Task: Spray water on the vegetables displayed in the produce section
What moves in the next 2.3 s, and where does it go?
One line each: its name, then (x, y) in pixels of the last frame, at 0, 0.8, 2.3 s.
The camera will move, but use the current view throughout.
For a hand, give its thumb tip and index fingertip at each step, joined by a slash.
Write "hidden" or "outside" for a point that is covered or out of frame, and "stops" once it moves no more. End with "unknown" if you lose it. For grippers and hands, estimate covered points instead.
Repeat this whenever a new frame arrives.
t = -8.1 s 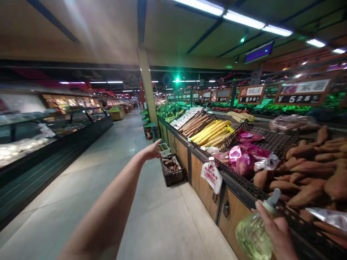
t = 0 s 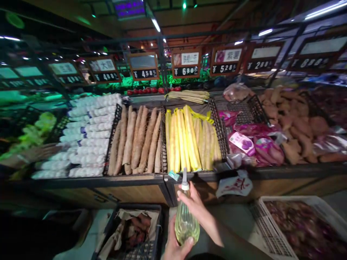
clear yellow-green spray bottle: (187, 217) (208, 215) (284, 222)
left hand: (189, 237)/(181, 214) (217, 229)/(196, 216) (289, 248)/(263, 225)
right hand: (179, 191)/(181, 185) (195, 193)/(196, 187) (269, 190)/(260, 182)

